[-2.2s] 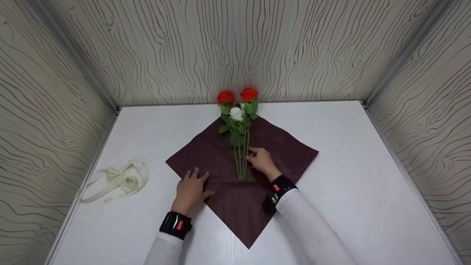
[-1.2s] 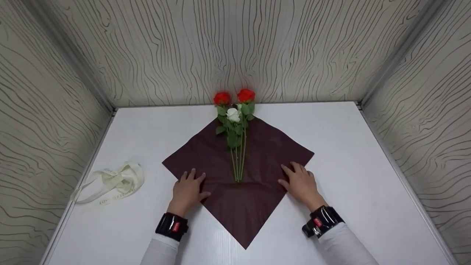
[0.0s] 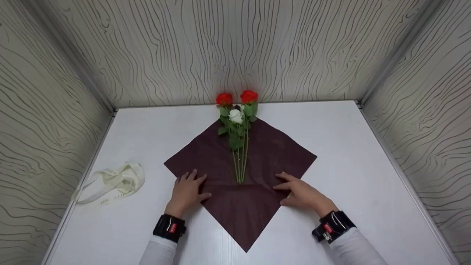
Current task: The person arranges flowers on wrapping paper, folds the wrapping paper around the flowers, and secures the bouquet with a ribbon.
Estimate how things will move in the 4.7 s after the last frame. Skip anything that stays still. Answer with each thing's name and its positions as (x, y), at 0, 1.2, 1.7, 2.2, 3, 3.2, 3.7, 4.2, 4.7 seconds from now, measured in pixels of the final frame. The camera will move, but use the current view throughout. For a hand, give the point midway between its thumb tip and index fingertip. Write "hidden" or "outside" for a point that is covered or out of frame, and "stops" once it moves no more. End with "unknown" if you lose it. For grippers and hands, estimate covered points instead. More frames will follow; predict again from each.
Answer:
dark red wrapping paper: (241, 172) (241, 170) (240, 158) stops
left hand: (214, 190) (212, 195) (209, 185) (207, 183) (206, 180) (206, 181) (207, 179) (236, 197) (236, 198)
right hand: (283, 201) (282, 197) (283, 185) (283, 184) (285, 181) (284, 180) (283, 180) (283, 180) (273, 175)

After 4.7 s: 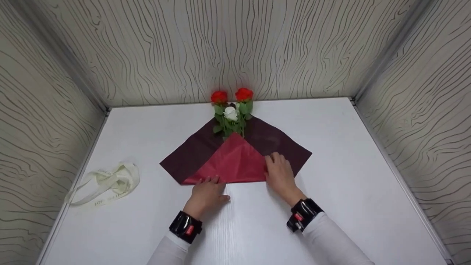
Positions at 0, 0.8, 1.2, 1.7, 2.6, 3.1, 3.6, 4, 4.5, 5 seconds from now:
right hand: (269, 172) (249, 196) (275, 195) (295, 188) (262, 192) (262, 192) (262, 193) (263, 193) (238, 195) (262, 196)

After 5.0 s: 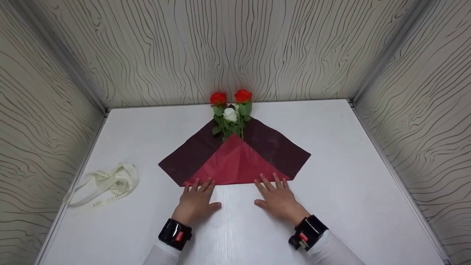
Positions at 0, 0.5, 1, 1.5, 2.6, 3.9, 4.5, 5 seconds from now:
dark red wrapping paper: (235, 155) (234, 155) (234, 154) (234, 155) (238, 154) (240, 151) (251, 151) (252, 150)
right hand: (261, 197) (283, 195) (282, 195) (276, 186) (266, 186) stops

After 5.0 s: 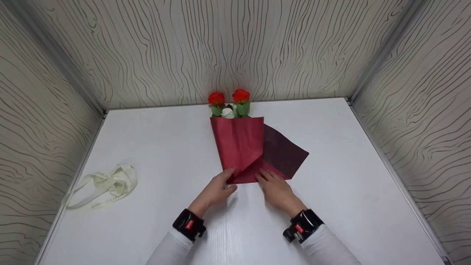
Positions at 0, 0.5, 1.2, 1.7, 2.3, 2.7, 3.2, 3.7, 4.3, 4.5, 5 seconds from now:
dark red wrapping paper: (249, 149) (250, 150) (250, 150) (251, 152) (251, 152) (251, 154) (253, 160) (256, 166) stops
bunch of red and white roses: (230, 116) (230, 116) (229, 117) (229, 119) (228, 119) (229, 120) (228, 125) (230, 129) stops
left hand: (242, 182) (240, 188) (242, 193) (243, 197) (241, 193) (242, 197) (247, 206) (251, 211) (243, 188) (240, 174) (235, 161)
right hand: (265, 187) (266, 187) (266, 188) (268, 188) (259, 188) (260, 190) (260, 194) (249, 187) (252, 188) stops

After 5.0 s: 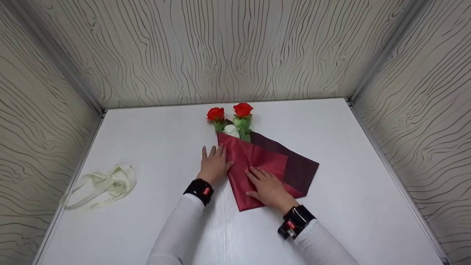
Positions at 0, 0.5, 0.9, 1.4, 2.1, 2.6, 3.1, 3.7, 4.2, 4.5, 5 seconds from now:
left hand: (235, 161) (234, 160) (232, 159) (232, 155) (231, 154) (232, 153) (233, 160) (233, 161) (235, 175) (238, 187) (240, 206)

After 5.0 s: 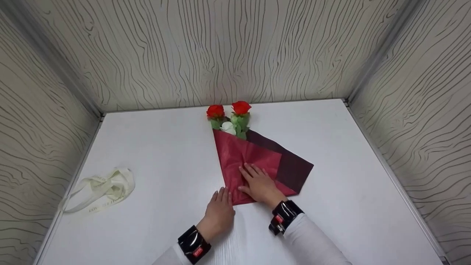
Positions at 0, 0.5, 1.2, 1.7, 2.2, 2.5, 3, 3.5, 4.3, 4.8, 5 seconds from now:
left hand: (238, 208) (237, 204) (235, 189) (236, 192) (236, 193) (236, 188) (230, 176) (229, 170) (237, 205) stops

